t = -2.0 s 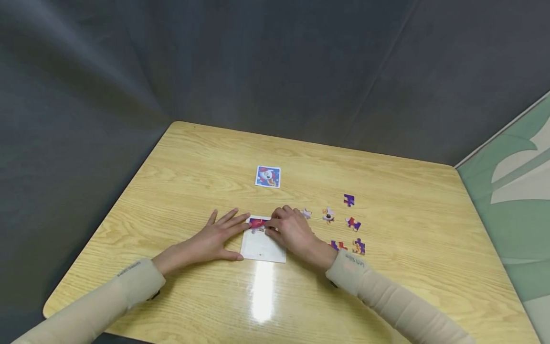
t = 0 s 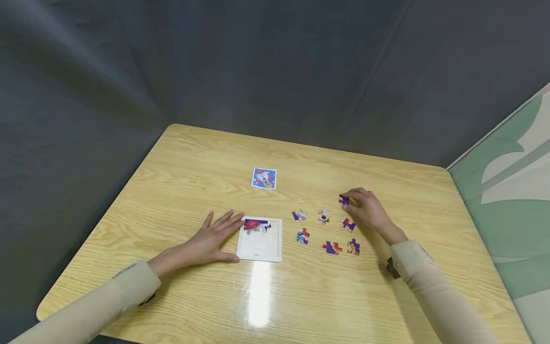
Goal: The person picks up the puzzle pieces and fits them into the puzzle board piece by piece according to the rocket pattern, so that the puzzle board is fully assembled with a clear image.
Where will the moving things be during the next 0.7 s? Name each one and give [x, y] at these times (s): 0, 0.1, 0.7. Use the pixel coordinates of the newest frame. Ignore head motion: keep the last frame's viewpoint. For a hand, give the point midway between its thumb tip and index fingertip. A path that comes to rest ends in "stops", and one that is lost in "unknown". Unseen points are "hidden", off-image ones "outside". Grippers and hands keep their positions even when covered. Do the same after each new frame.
dark purple corner puzzle piece: [344, 200] [344, 200] [331, 196]
right hand: [350, 201] [349, 202] [334, 200]

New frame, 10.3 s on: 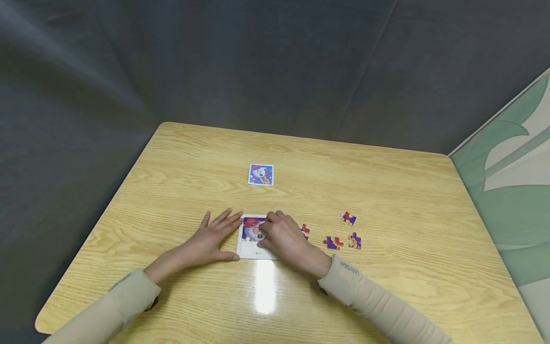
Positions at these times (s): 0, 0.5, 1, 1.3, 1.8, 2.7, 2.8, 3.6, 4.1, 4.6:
red and purple edge puzzle piece: [349, 218] [349, 217] [348, 217] [348, 218] [324, 218] [272, 234] stops
right hand: [264, 237] [325, 212] [354, 220] [352, 219] [329, 220] [276, 238] stops

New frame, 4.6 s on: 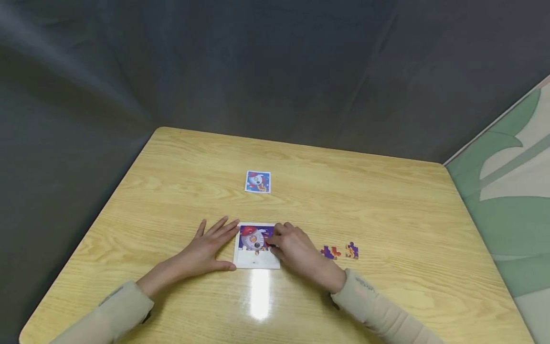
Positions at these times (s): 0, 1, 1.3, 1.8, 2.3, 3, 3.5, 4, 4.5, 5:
blue and red corner puzzle piece: hidden [299, 243] [298, 241] [295, 246] [258, 254] [244, 256] stops
right hand: [274, 246] [305, 244] [304, 242] [302, 247] [264, 256] [250, 257] stops

